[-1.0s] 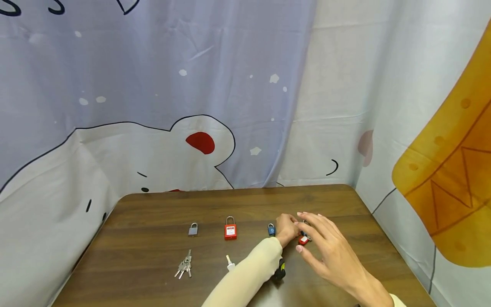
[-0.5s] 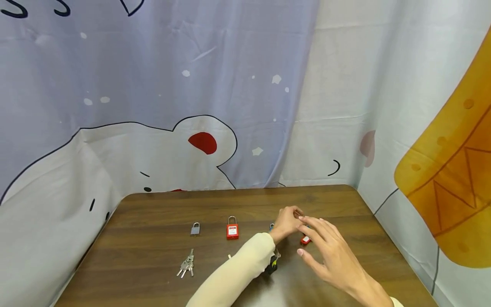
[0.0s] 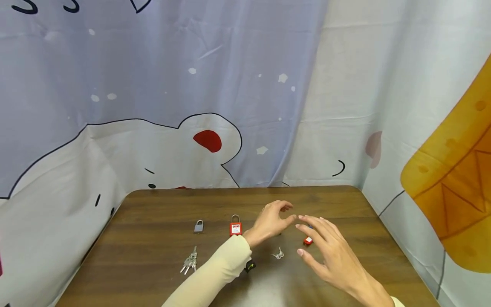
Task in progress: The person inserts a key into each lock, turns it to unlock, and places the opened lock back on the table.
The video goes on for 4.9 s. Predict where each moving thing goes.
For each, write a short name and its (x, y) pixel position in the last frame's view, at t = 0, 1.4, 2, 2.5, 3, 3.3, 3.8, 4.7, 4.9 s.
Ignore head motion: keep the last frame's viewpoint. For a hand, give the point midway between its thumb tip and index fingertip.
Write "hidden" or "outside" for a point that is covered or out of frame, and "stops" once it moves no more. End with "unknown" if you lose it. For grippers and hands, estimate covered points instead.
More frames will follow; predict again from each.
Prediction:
left hand: (291, 210) (249, 223) (245, 234) (245, 240) (244, 240) (242, 241) (242, 242) stops
right hand: (294, 235) (282, 222) (277, 239) (278, 247) (277, 248) (279, 250) (275, 253) (282, 253) (282, 252)

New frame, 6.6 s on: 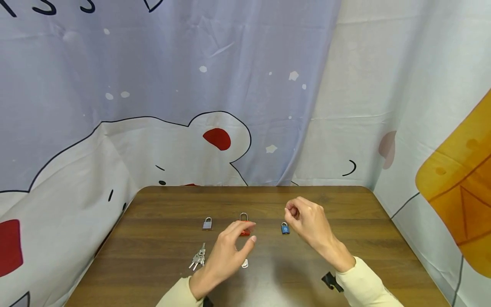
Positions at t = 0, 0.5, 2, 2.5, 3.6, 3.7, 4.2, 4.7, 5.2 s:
small silver keys on a ring: (293, 211) hidden hidden hidden hidden hidden (263, 220) (265, 221) (267, 225)
left hand: (253, 229) (259, 221) (261, 213) (261, 215) (259, 215) (258, 214) (256, 217) (258, 221) (259, 223)
right hand: (285, 210) (281, 205) (261, 213) (262, 217) (259, 220) (260, 220) (264, 219) (263, 220) (260, 226)

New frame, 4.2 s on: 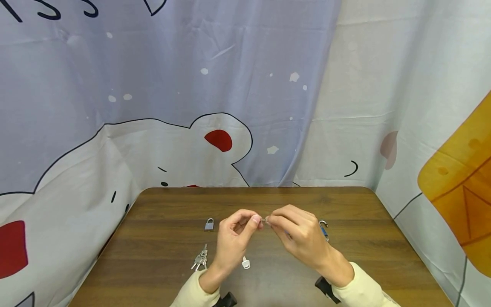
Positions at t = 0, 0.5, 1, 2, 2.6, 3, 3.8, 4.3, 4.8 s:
small silver keys on a ring: (265, 220) (267, 222) (269, 225) (271, 229) (285, 225) (298, 222) (303, 224) stops
left hand: (258, 217) (259, 221) (260, 223) (263, 222) (273, 208) (279, 206) (285, 225) (284, 229) (281, 228)
right hand: (265, 220) (264, 220) (261, 226) (270, 236) (284, 232) (296, 230) (301, 231) stops

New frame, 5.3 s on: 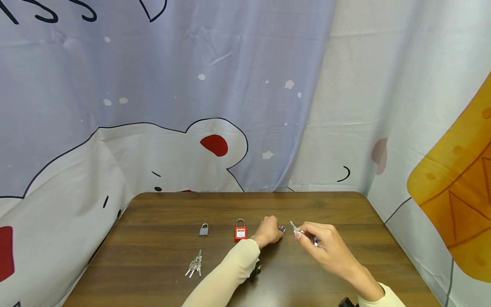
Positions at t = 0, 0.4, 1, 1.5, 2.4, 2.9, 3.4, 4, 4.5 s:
small blue padlock: (282, 229) (277, 218) (268, 203) (263, 198) (255, 200) (255, 204) (258, 208) (261, 211) (264, 213)
small silver keys on a ring: (296, 229) (294, 226) (290, 223) (287, 222) (271, 224) stops
left hand: (275, 231) (275, 220) (267, 205) (262, 200) (249, 201) (249, 204) (252, 207) (254, 211) (257, 214)
right hand: (294, 236) (292, 234) (287, 231) (284, 229) (269, 231) (264, 231) stops

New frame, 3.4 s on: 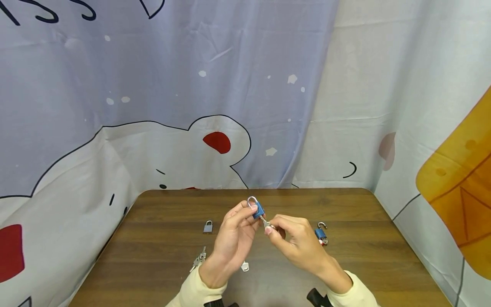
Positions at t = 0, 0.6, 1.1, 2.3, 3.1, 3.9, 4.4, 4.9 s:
small blue padlock: (257, 209) (259, 211) (263, 213) (263, 216) (262, 215) (259, 220) (257, 223) (254, 230)
small silver keys on a ring: (267, 223) (268, 224) (270, 224) (271, 225) (270, 225) (268, 234) (257, 238) hidden
left hand: (253, 206) (255, 210) (259, 213) (260, 215) (260, 215) (258, 219) (256, 224) (254, 231)
right hand: (265, 230) (265, 231) (267, 229) (267, 228) (265, 228) (267, 220) (267, 221) (260, 227)

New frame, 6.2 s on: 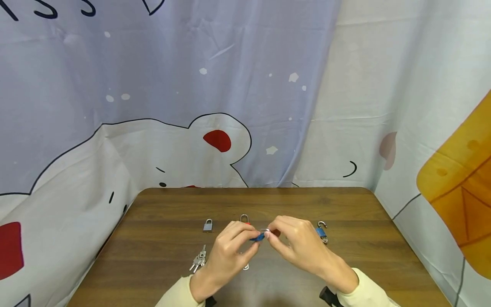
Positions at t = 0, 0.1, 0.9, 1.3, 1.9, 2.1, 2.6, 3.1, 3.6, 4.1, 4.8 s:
small blue padlock: (260, 236) (261, 236) (262, 236) (261, 230) (264, 223) (268, 219) (281, 220) (285, 226) (286, 231) (286, 231) (290, 232)
small silver keys on a ring: hidden hidden hidden hidden hidden hidden (279, 235) (285, 241) stops
left hand: (257, 236) (257, 236) (257, 235) (255, 228) (262, 221) (267, 218) (280, 221) (283, 226) (283, 231) (283, 230) (283, 226)
right hand: (264, 232) (265, 232) (269, 237) (273, 221) (285, 217) (286, 224) (289, 238) (286, 247) (284, 249) stops

